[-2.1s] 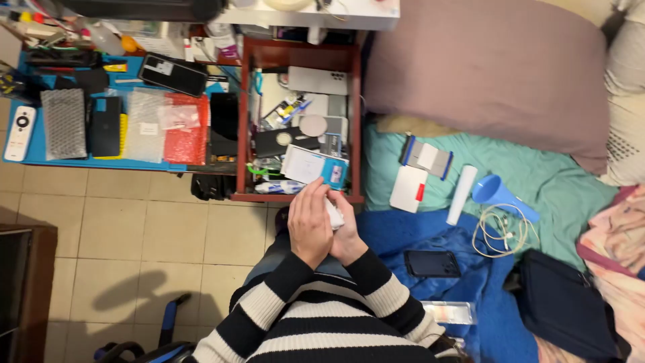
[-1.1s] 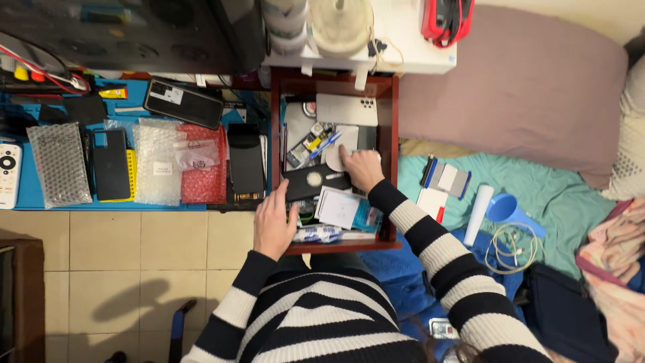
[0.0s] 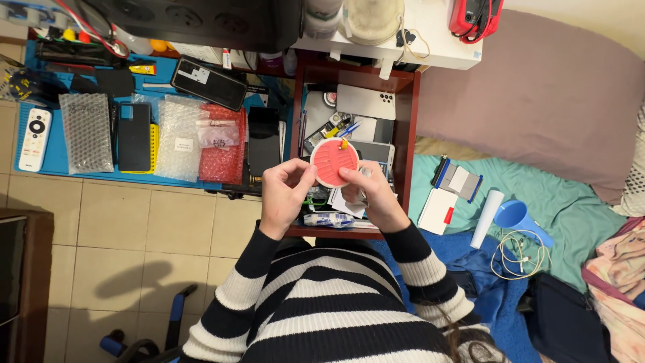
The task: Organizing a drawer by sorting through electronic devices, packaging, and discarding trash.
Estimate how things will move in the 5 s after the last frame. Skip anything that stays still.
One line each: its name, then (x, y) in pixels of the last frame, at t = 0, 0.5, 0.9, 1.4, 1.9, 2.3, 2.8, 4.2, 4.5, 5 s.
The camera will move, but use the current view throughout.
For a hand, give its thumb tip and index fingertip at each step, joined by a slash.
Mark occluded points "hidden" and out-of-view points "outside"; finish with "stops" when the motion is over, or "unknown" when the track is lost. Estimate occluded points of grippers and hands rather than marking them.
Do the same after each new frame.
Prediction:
crumpled white paper: (358, 198) (340, 230) (276, 256) (137, 277) (78, 136) (90, 73) hidden outside outside outside
round red and white dish: (335, 162) (320, 178) (272, 193) (165, 212) (108, 95) (125, 39) (128, 25) outside outside hidden
left hand: (314, 168)/(317, 173) (299, 181)/(299, 186) (257, 189)/(257, 194) (170, 232)/(185, 228) (91, 242)/(104, 240) (86, 239)/(97, 238) (82, 230)/(93, 229) (20, 247)/(52, 239) outside/(18, 251) outside
right hand: (343, 170)/(341, 182) (347, 179)/(350, 196) (303, 193)/(307, 205) (201, 203)/(215, 211) (133, 99)/(131, 109) (134, 43)/(135, 52) (132, 23)/(137, 31) outside outside outside

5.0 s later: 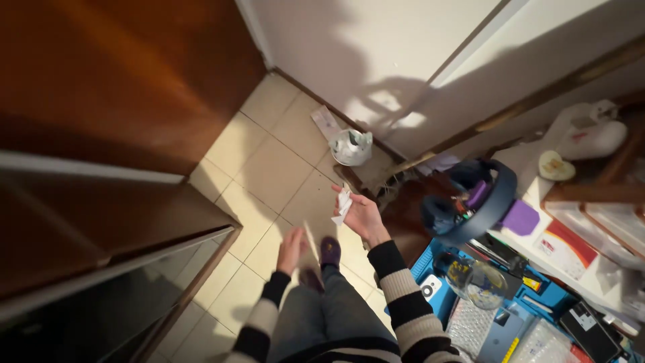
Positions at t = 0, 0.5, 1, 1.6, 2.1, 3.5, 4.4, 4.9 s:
crumpled white paper: (343, 206) (376, 144) (364, 128) (372, 129) (372, 129) hidden hidden hidden
left hand: (299, 230)/(305, 230) (335, 166)/(326, 161) (344, 158)/(339, 158) (342, 160)/(339, 161) (337, 169)/(334, 168) outside outside outside
right hand: (352, 195)/(333, 187) (372, 167)/(374, 162) (357, 157)/(362, 155) (348, 162)/(350, 150) (361, 161)/(362, 164) outside outside outside

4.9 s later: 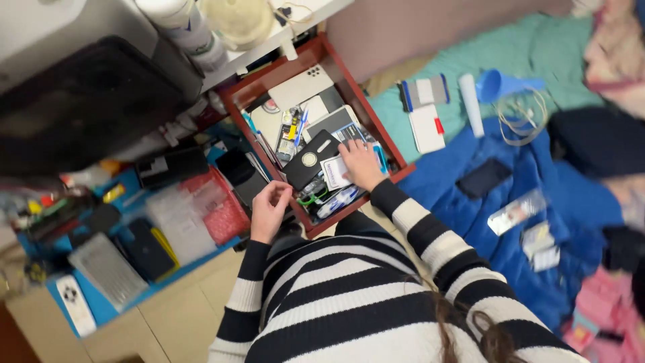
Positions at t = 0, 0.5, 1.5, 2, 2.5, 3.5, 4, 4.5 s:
white and teal packaging stack: (348, 168) (323, 164) (236, 227) (253, 205) (220, 253) (158, 285) (167, 282) (168, 285)
black phone case: (311, 158) (311, 158) (296, 173) (327, 119) (306, 140) (218, 176) (210, 192) (159, 169)
left hand: (290, 190)/(290, 190) (300, 191)/(300, 186) (239, 233)/(239, 228) (255, 211)/(256, 208) (224, 255)/(220, 251) (145, 300)/(148, 293) stops
right hand: (346, 177)/(340, 147) (325, 162)/(319, 154) (313, 182)/(292, 158) (339, 101)/(311, 116) (312, 142)/(304, 118) (229, 179)/(227, 159) (226, 207)/(220, 188) (186, 157)/(173, 149)

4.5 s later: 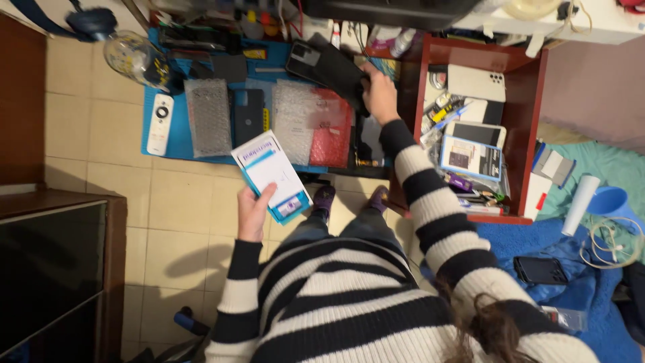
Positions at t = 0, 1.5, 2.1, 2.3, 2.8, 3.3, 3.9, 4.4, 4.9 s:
white and teal packaging stack: (271, 177) (409, 169) (404, 167) (402, 164) (400, 167) (423, 144) (407, 140) (412, 138) (424, 136)
black phone case: (341, 76) (383, 79) stops
blue and white battery box: (472, 158) (475, 163) (540, 153) (564, 156) (464, 169) (387, 178) (376, 179) (379, 177) (388, 175)
clear plastic bag with phone part: (431, 149) (431, 149) (431, 149) (431, 149) (431, 149) (431, 149) (461, 170) (459, 173) (557, 156)
left hand: (274, 186)/(275, 181) (410, 176)/(407, 173) (406, 172)/(403, 168) (403, 171)/(400, 168) (401, 173)/(398, 171) (417, 183)/(410, 174) (406, 182)/(398, 173) (408, 180)/(401, 171) (419, 178)/(413, 170)
right hand: (367, 80)/(364, 66) (496, 181)/(503, 145) (562, 164)/(562, 152) (574, 166)/(578, 157) (501, 180)/(497, 165) (491, 174)/(492, 159) (497, 196)/(499, 164) (494, 197)/(490, 167) (576, 186)/(573, 165)

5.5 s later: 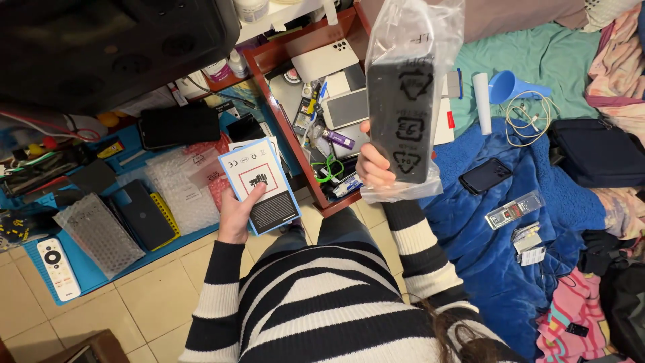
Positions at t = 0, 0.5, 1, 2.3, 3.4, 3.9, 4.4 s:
white and teal packaging stack: (256, 142) (251, 143) (246, 138) (200, 152) (181, 227) (126, 289) (41, 291)
blue and white battery box: (260, 187) (257, 189) (255, 186) (223, 198) (219, 253) (170, 300) (76, 319)
clear plastic bag with phone part: (407, 101) (332, 146) (290, 145) (187, 182) (237, 186) (189, 221) (76, 244)
left hand: (262, 186)/(261, 177) (260, 189)/(259, 179) (258, 186)/(257, 176) (224, 198)/(223, 188) (219, 253)/(218, 244) (167, 300)/(169, 293) (72, 320)/(79, 310)
right hand: (414, 134)/(362, 124) (358, 151)/(333, 138) (349, 139)/(338, 117) (295, 165)/(289, 149) (288, 168)/(275, 162) (228, 208)/(224, 198) (125, 238)/(127, 222)

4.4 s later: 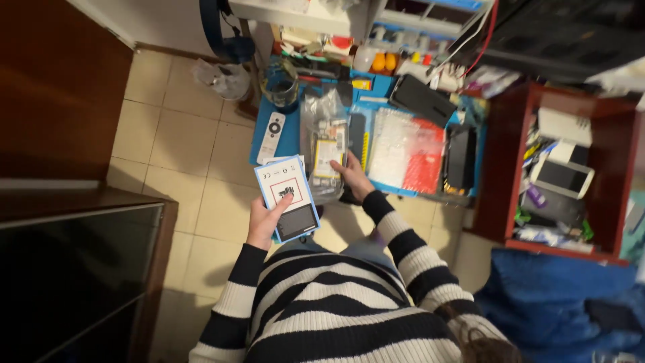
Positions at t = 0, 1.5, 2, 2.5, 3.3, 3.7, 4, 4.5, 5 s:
white and teal packaging stack: (283, 159) (281, 154) (288, 150) (286, 146) (287, 146) (288, 144) (287, 144) (295, 145) (340, 148)
blue and white battery box: (287, 199) (279, 191) (284, 187) (282, 182) (281, 182) (280, 180) (280, 180) (287, 180) (326, 183)
clear plastic bag with phone part: (326, 144) (327, 130) stops
left hand: (290, 198)/(289, 193) (282, 190)/(281, 187) (285, 186)/(284, 182) (283, 181)/(284, 176) (282, 180)/(282, 174) (282, 179)/(283, 173) (282, 179)/(282, 173) (289, 179)/(289, 173) (328, 185)/(330, 177)
right hand: (331, 161)/(332, 149) (351, 187)/(345, 188) (330, 185)/(327, 188) (328, 180)/(317, 183) (335, 184)/(335, 189) (335, 185)/(337, 193) (338, 188)/(334, 196) (326, 196)/(322, 208) (331, 203)/(330, 190)

